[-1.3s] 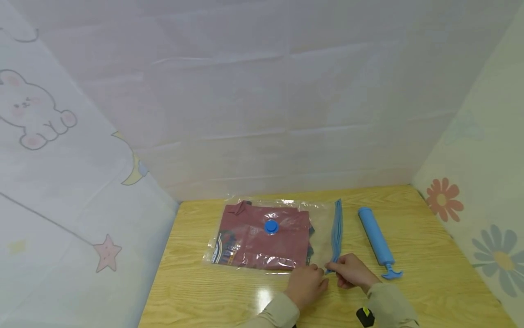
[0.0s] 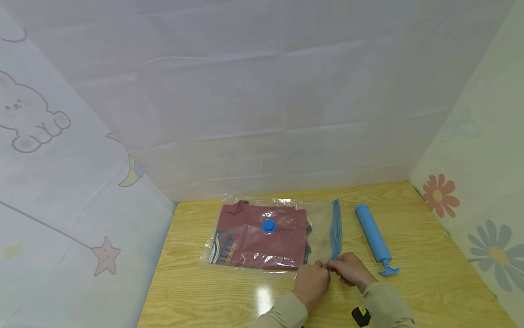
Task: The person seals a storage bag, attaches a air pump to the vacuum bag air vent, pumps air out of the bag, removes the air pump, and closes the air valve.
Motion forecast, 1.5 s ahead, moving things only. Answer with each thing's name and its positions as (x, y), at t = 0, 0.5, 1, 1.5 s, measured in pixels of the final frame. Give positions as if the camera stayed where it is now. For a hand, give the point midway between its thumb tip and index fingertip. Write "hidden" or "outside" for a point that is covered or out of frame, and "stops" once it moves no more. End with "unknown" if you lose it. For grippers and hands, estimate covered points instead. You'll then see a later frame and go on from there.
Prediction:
small blue sealing clip: (332, 263) (334, 263) (336, 262) (338, 249)
right hand: (338, 271) (342, 266) (344, 262) (347, 253)

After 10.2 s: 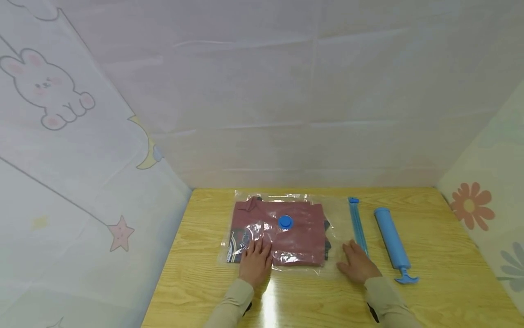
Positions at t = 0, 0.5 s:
left hand: (276, 251) (281, 240)

